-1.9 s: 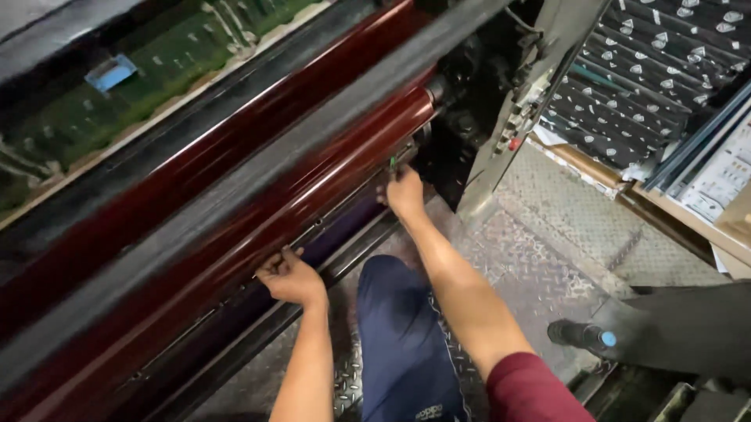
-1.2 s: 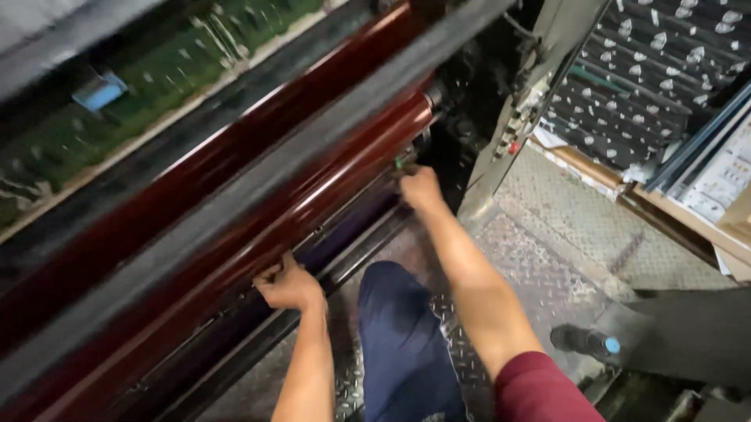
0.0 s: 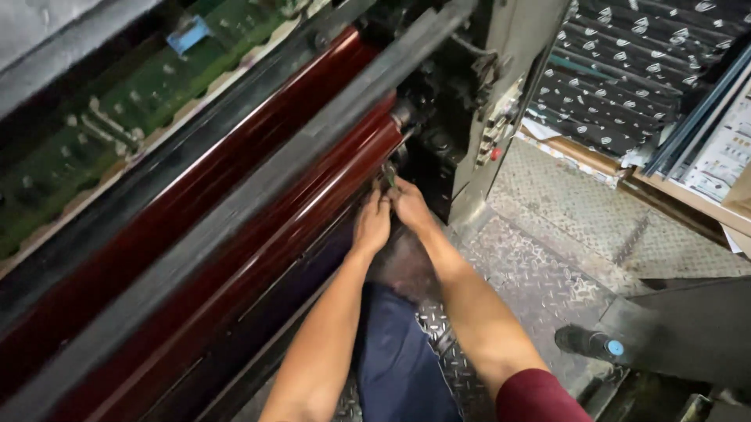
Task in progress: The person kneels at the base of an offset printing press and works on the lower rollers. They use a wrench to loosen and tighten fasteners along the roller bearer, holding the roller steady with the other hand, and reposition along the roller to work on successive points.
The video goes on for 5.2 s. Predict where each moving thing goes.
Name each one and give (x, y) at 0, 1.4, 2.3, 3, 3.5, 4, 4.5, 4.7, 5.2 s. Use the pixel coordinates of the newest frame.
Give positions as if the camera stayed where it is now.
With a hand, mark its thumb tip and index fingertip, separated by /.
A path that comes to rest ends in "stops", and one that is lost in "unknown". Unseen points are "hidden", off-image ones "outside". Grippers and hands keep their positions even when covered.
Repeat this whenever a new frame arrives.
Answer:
small green-handled wrench: (390, 176) (360, 190) (385, 176) (400, 170) (371, 192) (369, 194) (396, 176) (369, 188) (371, 184)
left hand: (385, 196)/(378, 178) (285, 185)/(238, 126) (285, 169)/(246, 134) (288, 172)/(248, 139) (289, 173)/(250, 140) (291, 175)/(254, 143) (280, 174)/(241, 144) (282, 173)/(241, 140) (290, 171)/(250, 139)
right hand: (389, 192)/(379, 178) (355, 196)/(354, 200) (386, 180)/(390, 175) (397, 167)/(398, 170) (372, 206)/(375, 204) (371, 206)/(374, 205) (410, 187)/(408, 186) (363, 203)/(365, 205) (371, 197)/(373, 195)

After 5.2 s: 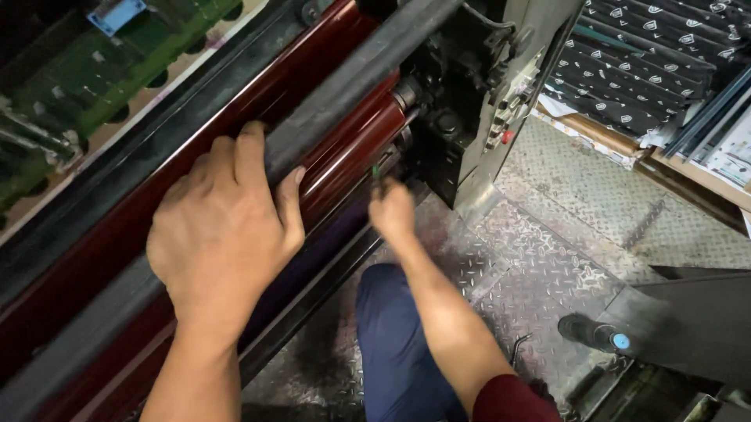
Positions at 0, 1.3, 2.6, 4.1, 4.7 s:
small green-handled wrench: (377, 175) (378, 180) (387, 166) (389, 164) (385, 171)
right hand: (377, 187)/(379, 186) (378, 194)/(377, 191) (377, 171)/(394, 152) (377, 165)/(420, 126) (379, 172)/(419, 130)

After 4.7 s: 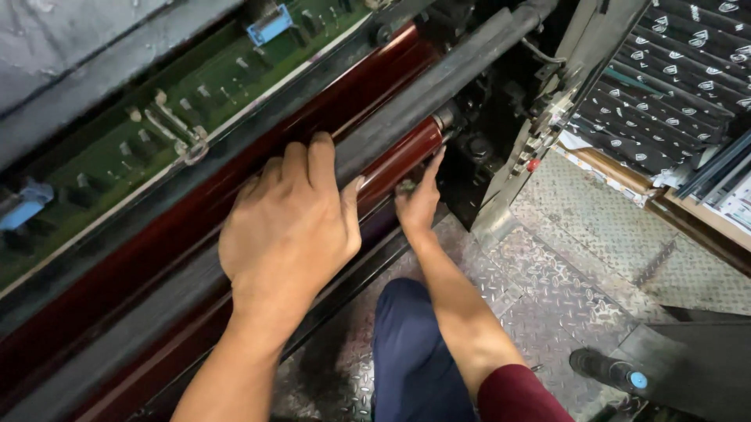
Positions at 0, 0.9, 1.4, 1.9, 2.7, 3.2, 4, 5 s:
small green-handled wrench: (410, 184) (419, 183) (455, 165) (428, 252) (293, 309) (332, 283) (397, 204) (403, 192)
left hand: (354, 180)/(316, 141) (354, 184)/(316, 145) (359, 185)/(321, 148) (398, 339)/(392, 329) (284, 352)/(269, 351) (277, 325)/(261, 329) (261, 307)/(248, 326) (265, 311)/(251, 327)
right hand: (402, 184)/(448, 148) (413, 184)/(446, 149) (424, 172)/(430, 151) (427, 264)/(439, 263) (294, 315)/(294, 318) (349, 287)/(344, 294) (389, 204)/(385, 209) (408, 189)/(403, 196)

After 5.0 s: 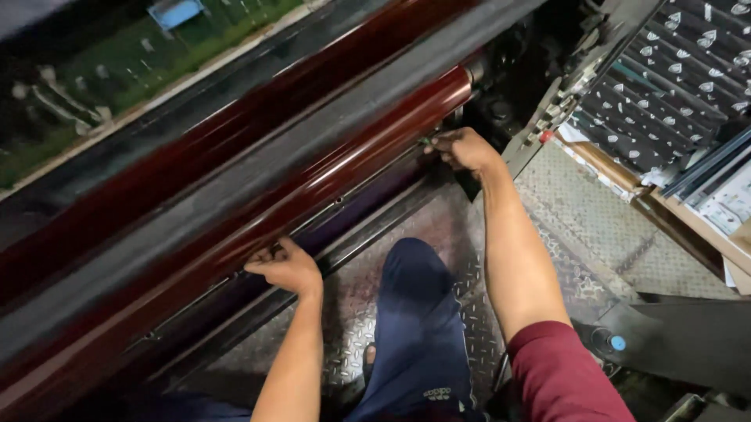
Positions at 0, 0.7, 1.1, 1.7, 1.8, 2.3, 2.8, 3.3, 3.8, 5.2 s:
small green-handled wrench: (429, 143) (420, 153) (427, 143) (427, 151) (430, 142) (435, 140) (469, 124) (458, 125) (445, 134) (426, 143)
right hand: (435, 141)/(429, 148) (410, 150)/(421, 138) (414, 144)/(425, 126) (411, 147)/(419, 136) (416, 145)/(427, 132) (426, 146)/(433, 129) (445, 124)/(456, 134) (438, 134)/(438, 122) (448, 137)/(447, 134) (411, 143)/(415, 136)

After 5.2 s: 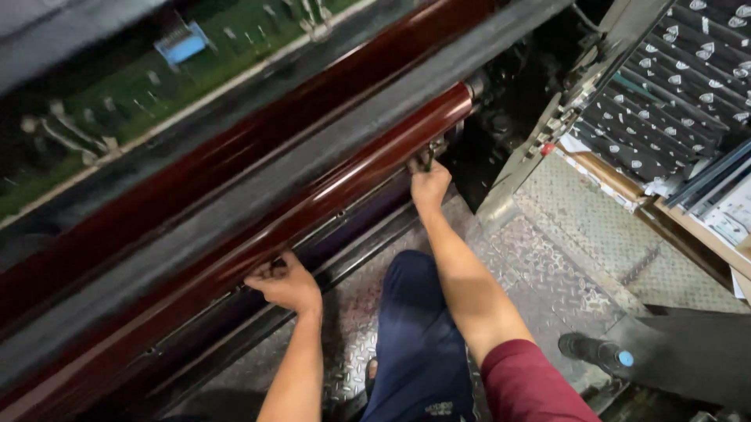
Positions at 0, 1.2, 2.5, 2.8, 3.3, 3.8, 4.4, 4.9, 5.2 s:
small green-handled wrench: (427, 158) (428, 152) (447, 147) (461, 131) (461, 138) (444, 151) (438, 149) (433, 147) (445, 159)
right hand: (412, 159)/(416, 152) (413, 155)/(417, 141) (449, 154)/(443, 160) (441, 137)/(447, 150) (443, 139)/(437, 137) (450, 159)/(447, 164) (436, 153)/(437, 153) (436, 151)/(433, 152) (438, 166)/(435, 165)

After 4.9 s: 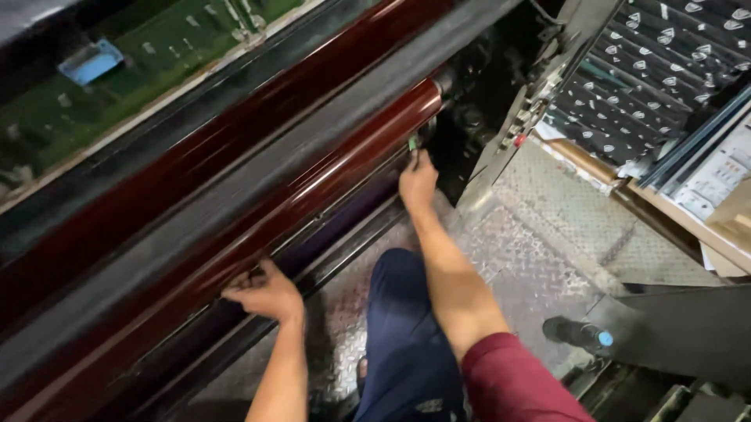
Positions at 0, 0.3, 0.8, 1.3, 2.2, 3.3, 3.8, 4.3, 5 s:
small green-handled wrench: (413, 148) (426, 159) (403, 159) (400, 162) (409, 160) (447, 193) (457, 321) hidden hidden
bent dark metal tool: hidden hidden hidden hidden hidden hidden (502, 346) (502, 333) (441, 246)
right hand: (416, 151)/(414, 153) (420, 166)/(417, 165) (391, 159)/(393, 155) (390, 163)/(394, 154) (400, 164)/(411, 146) (439, 187)/(429, 192) (456, 340)/(450, 325) (485, 343)/(476, 326) (445, 250)/(454, 240)

